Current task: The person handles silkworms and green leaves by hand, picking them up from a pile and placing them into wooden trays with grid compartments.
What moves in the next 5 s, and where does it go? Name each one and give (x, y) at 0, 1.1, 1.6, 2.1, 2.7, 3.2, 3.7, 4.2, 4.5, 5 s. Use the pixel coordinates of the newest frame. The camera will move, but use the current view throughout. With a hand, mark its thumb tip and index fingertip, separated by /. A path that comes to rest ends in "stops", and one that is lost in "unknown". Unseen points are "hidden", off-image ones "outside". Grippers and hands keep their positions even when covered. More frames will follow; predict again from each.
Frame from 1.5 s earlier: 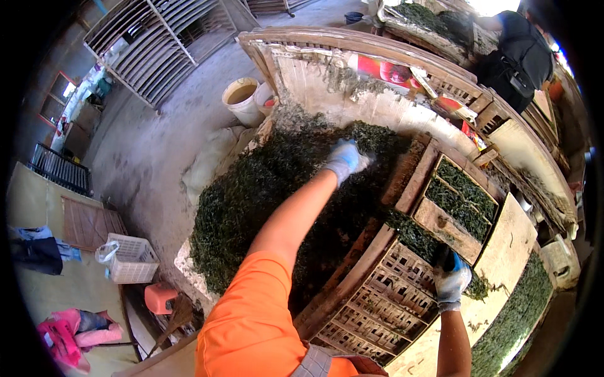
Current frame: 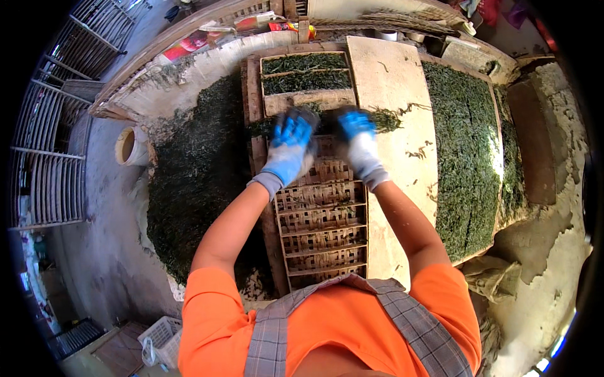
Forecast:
flat wooden press block: (310, 100) (310, 100) (310, 100) (310, 100) (310, 100) (310, 100) (310, 100) (309, 100) (311, 122) (305, 116)
bunch of dark green strands: (326, 122) (338, 119) (322, 123) (316, 123) (323, 121) (313, 124) (313, 124) (314, 126) (309, 103) (309, 103)
left hand: (303, 137)/(301, 113) (290, 119)/(299, 115) (285, 133)/(281, 124) (371, 138)/(379, 119) (291, 123)/(297, 109) (257, 152)/(238, 138) (257, 145)/(245, 131) (303, 144)/(298, 131) (288, 139)/(282, 127) (303, 239)/(287, 217)
right hand: (352, 135)/(352, 114) (293, 151)/(281, 132) (320, 141)/(326, 119) (315, 142)/(325, 129) (318, 142)/(311, 128) (274, 127)/(273, 120) (339, 121)/(336, 112) (324, 96)/(326, 88) (327, 123)/(320, 113) (317, 116)/(317, 107)

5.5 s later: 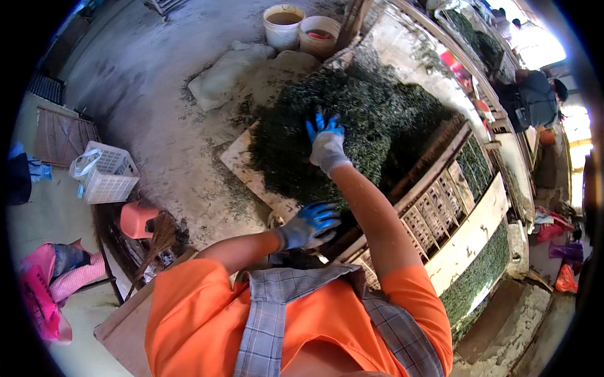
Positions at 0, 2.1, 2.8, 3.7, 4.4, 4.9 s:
bunch of dark green strands: hidden (373, 108) (410, 58) (338, 44) (358, 118) (352, 129)
left hand: (331, 235)/(338, 223) (362, 140)/(373, 128) (452, 1)/(456, 13) outside (379, 39)/(390, 46) (347, 93)/(365, 99)
right hand: (310, 155)/(315, 118) (382, 102)/(382, 92) (334, 139)/(348, 109) (346, 144)/(341, 141) (332, 177)/(332, 168) (353, 160)/(350, 146)

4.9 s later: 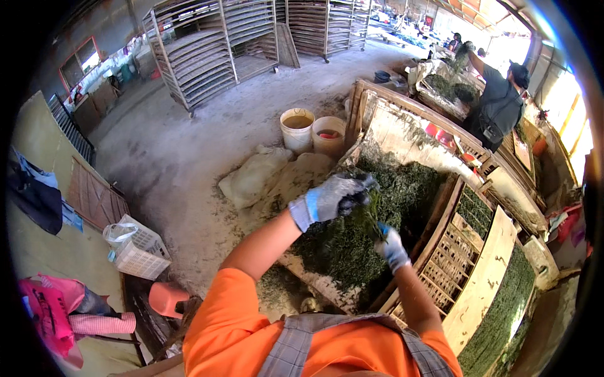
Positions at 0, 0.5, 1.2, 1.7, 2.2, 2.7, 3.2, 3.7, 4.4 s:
bunch of dark green strands: (370, 209) (442, 282) (442, 233) (458, 248) (448, 247) (444, 256) (446, 257) (445, 243) (459, 244)
left hand: (363, 183)/(375, 185) (457, 276)/(462, 271) (436, 203)/(429, 192) (444, 228)/(444, 213) (426, 209)/(429, 200) (422, 187)/(418, 189) (407, 189)/(410, 191) (418, 167)/(424, 162) (441, 230)/(457, 224)
right hand: (374, 236)/(370, 225) (456, 272)/(447, 257) (457, 240)/(457, 237) (484, 261)/(479, 264) (457, 257)/(460, 256) (453, 266)/(459, 263) (455, 267)/(462, 262) (452, 255)/(457, 252) (479, 255)/(482, 249)

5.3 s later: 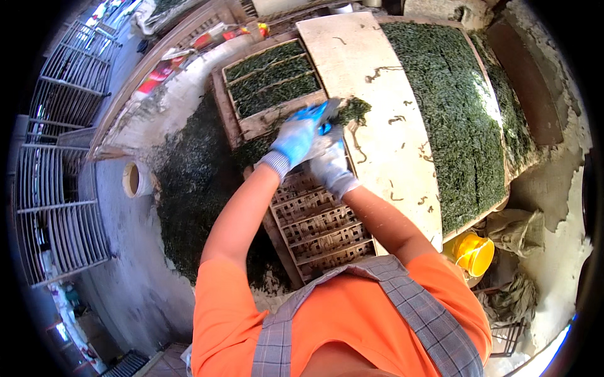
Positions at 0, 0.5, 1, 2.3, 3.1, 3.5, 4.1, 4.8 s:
flat wooden press block: (280, 114) (280, 114) (280, 114) (280, 114) (280, 114) (280, 114) (282, 134) (290, 142)
bunch of dark green strands: (302, 132) (298, 133) (273, 144) (291, 137) (298, 133) (287, 140) hidden hidden
left hand: (337, 133)/(329, 106) (291, 130)/(289, 116) (283, 175)/(274, 162) (263, 153)/(254, 141) (293, 155)/(292, 135) (270, 157)/(259, 142) (259, 182)/(244, 171) (271, 297)/(258, 288)
right hand: (307, 158)/(307, 142) (303, 163)/(307, 137) (274, 113)/(273, 113) (332, 141)/(313, 119) (331, 83)/(323, 74) (308, 114)/(300, 90) (299, 129)/(291, 122) (230, 257)/(209, 235)

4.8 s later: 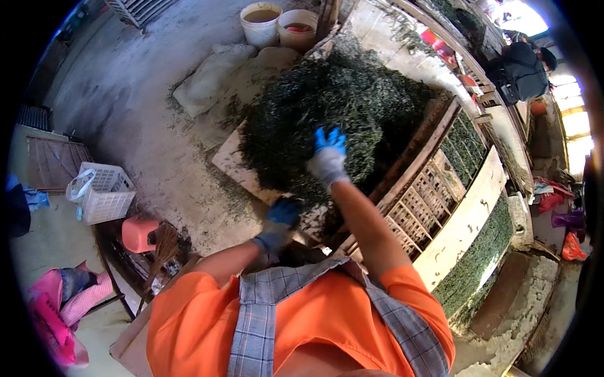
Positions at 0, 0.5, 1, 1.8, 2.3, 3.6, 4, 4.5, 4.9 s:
bunch of dark green strands: hidden (370, 94) (385, 72) (384, 95) (355, 123) (436, 237) (426, 171) (441, 194) (438, 190)
left hand: (299, 223)/(305, 207) (249, 177)/(252, 170) (372, 104)/(393, 104) (330, 75)/(347, 76) (337, 109)/(350, 115) (424, 233)/(421, 236) (418, 135)/(418, 125) (425, 163)/(424, 139) (424, 182)/(431, 178)
right hand: (309, 160)/(322, 128) (379, 95)/(379, 79) (406, 52)/(415, 46) (417, 98)/(416, 90) (353, 154)/(353, 140) (463, 220)/(460, 208) (438, 175)/(433, 179) (460, 219)/(457, 220) (450, 201)/(452, 201)

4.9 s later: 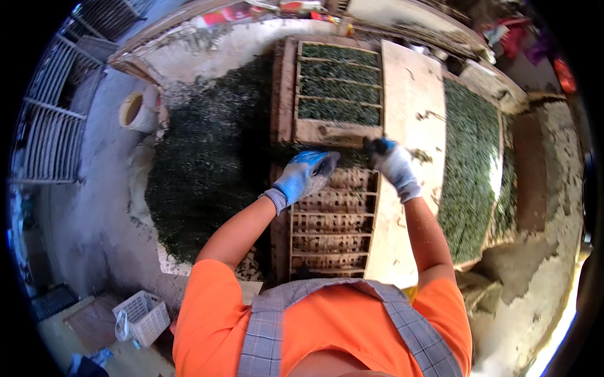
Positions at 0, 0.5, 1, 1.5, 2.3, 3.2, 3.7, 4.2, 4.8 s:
bunch of dark green strands: (345, 157) (335, 166) (337, 161) (336, 160) (349, 157) (348, 155) (333, 158) (343, 158) (321, 164)
left hand: (321, 163)/(329, 149) (257, 89)/(259, 86) (231, 99)/(231, 104) (326, 101)/(339, 76) (316, 169)/(327, 152) (335, 175)/(339, 156) (343, 182)/(355, 158) (327, 184)/(338, 163) (339, 174)/(326, 156)
right hand: (373, 154)/(378, 150) (355, 172)/(364, 167) (354, 170)/(361, 161) (356, 130)/(349, 111) (347, 186)/(344, 159) (397, 150)/(395, 137) (374, 162)/(368, 151) (370, 153)/(365, 143) (304, 162)/(293, 135)

